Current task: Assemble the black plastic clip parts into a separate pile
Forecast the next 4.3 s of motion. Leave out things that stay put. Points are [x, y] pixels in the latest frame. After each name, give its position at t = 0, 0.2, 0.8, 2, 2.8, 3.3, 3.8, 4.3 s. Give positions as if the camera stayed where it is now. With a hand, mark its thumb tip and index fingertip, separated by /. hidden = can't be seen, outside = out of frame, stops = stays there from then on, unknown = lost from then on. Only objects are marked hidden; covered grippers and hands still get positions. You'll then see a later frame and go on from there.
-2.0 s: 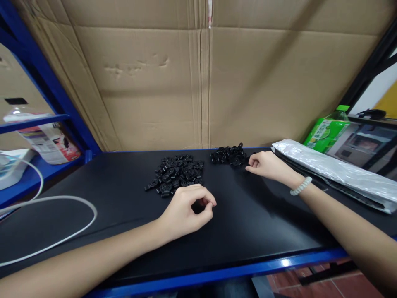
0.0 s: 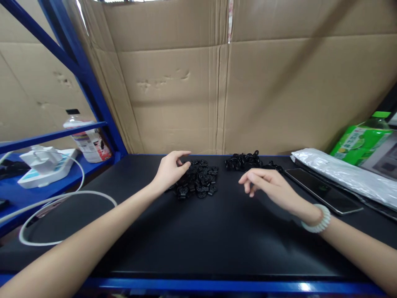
black plastic clip: hidden hidden [268, 163] [234, 206] [233, 208] [231, 208] [230, 207] [207, 175]
left hand: [191, 163]/[193, 157] [207, 177]/[213, 170] [228, 210]/[239, 206] [232, 201]/[232, 207] [233, 202]/[233, 207] [231, 204]/[232, 206] [230, 200]/[231, 206] [209, 172]/[209, 174]
right hand: [248, 172]/[242, 183] [267, 152]/[262, 159] [269, 163]/[271, 164] [232, 198]/[237, 209] [232, 199]/[242, 211] [232, 199]/[244, 212] [231, 201]/[236, 211] [237, 190]/[228, 195]

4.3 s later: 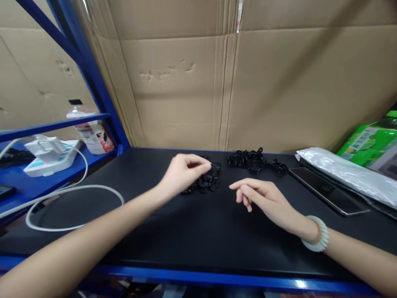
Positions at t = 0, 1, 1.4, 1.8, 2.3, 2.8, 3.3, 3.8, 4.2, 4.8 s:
black plastic clip: hidden hidden [281, 160] [225, 185] [240, 206] [236, 213] [235, 210] [233, 199] [178, 158] hidden
left hand: [212, 167]/[212, 169] [226, 213]/[232, 223] [224, 204]/[227, 220] [231, 199]/[230, 185] [241, 209]/[243, 216] [234, 201]/[231, 221] [235, 198]/[232, 218] [232, 189]/[231, 200] [180, 150]/[177, 155] [213, 175]/[215, 176]
right hand: [240, 186]/[230, 191] [291, 153]/[289, 154] [286, 162]/[280, 159] [237, 194]/[233, 190] [234, 199]/[239, 201] [234, 202]/[241, 217] [234, 198]/[247, 212] [238, 191]/[241, 206] [241, 185]/[239, 196] [281, 154]/[280, 156]

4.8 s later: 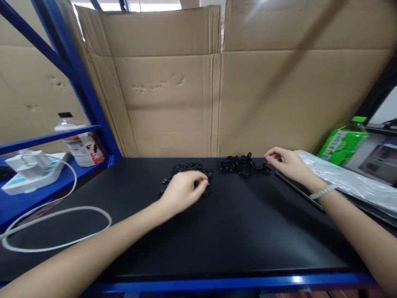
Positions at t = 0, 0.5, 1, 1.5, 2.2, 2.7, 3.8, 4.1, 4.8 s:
black plastic clip: hidden [264, 167] [254, 167] [232, 212] [228, 212] [226, 209] hidden hidden hidden
left hand: [205, 181]/[207, 182] [223, 215]/[232, 212] [222, 205]/[228, 195] [233, 223]/[232, 203] [229, 205]/[224, 211] [229, 200]/[224, 208] [172, 162]/[168, 165] [192, 171]/[194, 176] [249, 293]/[273, 254]
right hand: [267, 158]/[266, 160] [268, 167]/[262, 165] [254, 161]/[253, 160] [227, 198]/[229, 198] [225, 204]/[232, 213] [227, 194]/[235, 210] [233, 190]/[234, 205] [251, 163]/[253, 170] [264, 155]/[260, 158]

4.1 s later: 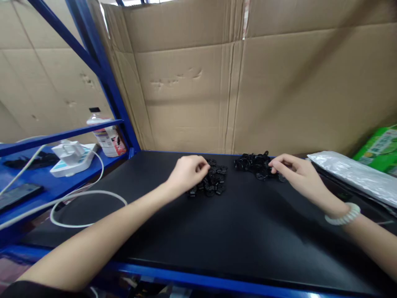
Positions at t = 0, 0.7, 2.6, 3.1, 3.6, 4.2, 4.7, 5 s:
black plastic clip: hidden hidden hidden hidden hidden hidden [281, 170] [262, 170]
left hand: [206, 167]/[207, 171] outside/[295, 264] unknown
right hand: [272, 163]/[272, 170] [287, 155]/[281, 157] [301, 160]/[294, 158] [297, 164]/[291, 164] [290, 165]/[285, 165] [288, 170]/[281, 167] [285, 168]/[286, 168] [269, 167]/[263, 165]

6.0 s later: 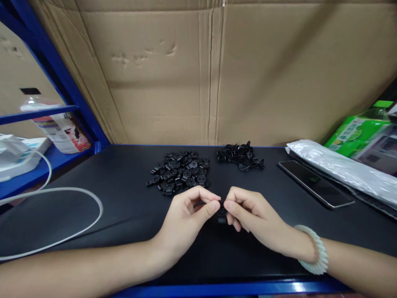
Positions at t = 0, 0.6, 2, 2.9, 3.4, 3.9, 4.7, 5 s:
black plastic clip: hidden hidden [230, 209] [222, 203] [222, 207] [219, 205] hidden hidden
left hand: [222, 203]/[220, 204] [189, 167]/[195, 162] [228, 229]/[231, 198] [220, 198]/[219, 196] [222, 201]/[217, 199] [217, 196]/[216, 195] [219, 224]/[235, 229] [228, 233]/[244, 240]
right hand: [223, 203]/[232, 218] [258, 151]/[251, 158] [236, 219]/[223, 207] [224, 198]/[228, 210] [223, 203]/[230, 214] [221, 201]/[226, 212] [254, 162]/[248, 158] [247, 163]/[247, 164]

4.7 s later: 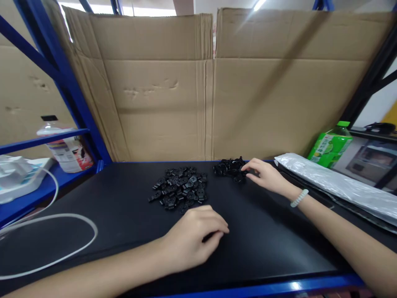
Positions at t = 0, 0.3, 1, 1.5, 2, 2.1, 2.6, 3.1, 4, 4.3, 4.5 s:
black plastic clip: hidden [240, 175] [221, 216] [221, 219] [218, 219] [203, 195] hidden hidden hidden hidden hidden
black plastic clip: hidden hidden hidden hidden hidden hidden hidden [234, 173] [223, 215] [223, 220] [220, 212]
left hand: [220, 232]/[233, 236] [227, 237]/[241, 242] [221, 209]/[216, 219] [220, 212]/[215, 223] [217, 208]/[215, 216] [202, 188]/[200, 196] [187, 179]/[192, 178] [219, 227]/[230, 215] [219, 213]/[227, 209] [225, 220]/[224, 214] [221, 213]/[219, 206]
right hand: [247, 175]/[242, 172] [241, 175]/[241, 177] [221, 209]/[224, 209] [222, 211]/[230, 224] [221, 212]/[229, 224] [223, 204]/[222, 216] [245, 170]/[245, 174] [235, 174]/[238, 176] [218, 222]/[229, 213] [220, 213]/[233, 217] [221, 211]/[224, 216]

